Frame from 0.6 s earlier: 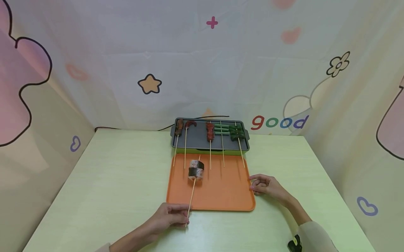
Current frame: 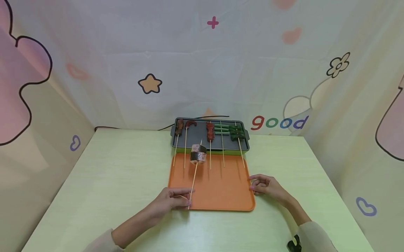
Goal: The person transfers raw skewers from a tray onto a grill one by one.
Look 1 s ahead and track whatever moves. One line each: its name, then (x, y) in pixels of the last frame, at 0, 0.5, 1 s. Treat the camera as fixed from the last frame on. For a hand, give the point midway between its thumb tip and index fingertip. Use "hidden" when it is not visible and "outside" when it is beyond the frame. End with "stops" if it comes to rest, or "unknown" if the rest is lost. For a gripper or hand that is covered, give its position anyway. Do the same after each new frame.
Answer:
sushi roll skewer: (198, 153) (197, 135) (199, 134)
left hand: (195, 191) (197, 167) (200, 157)

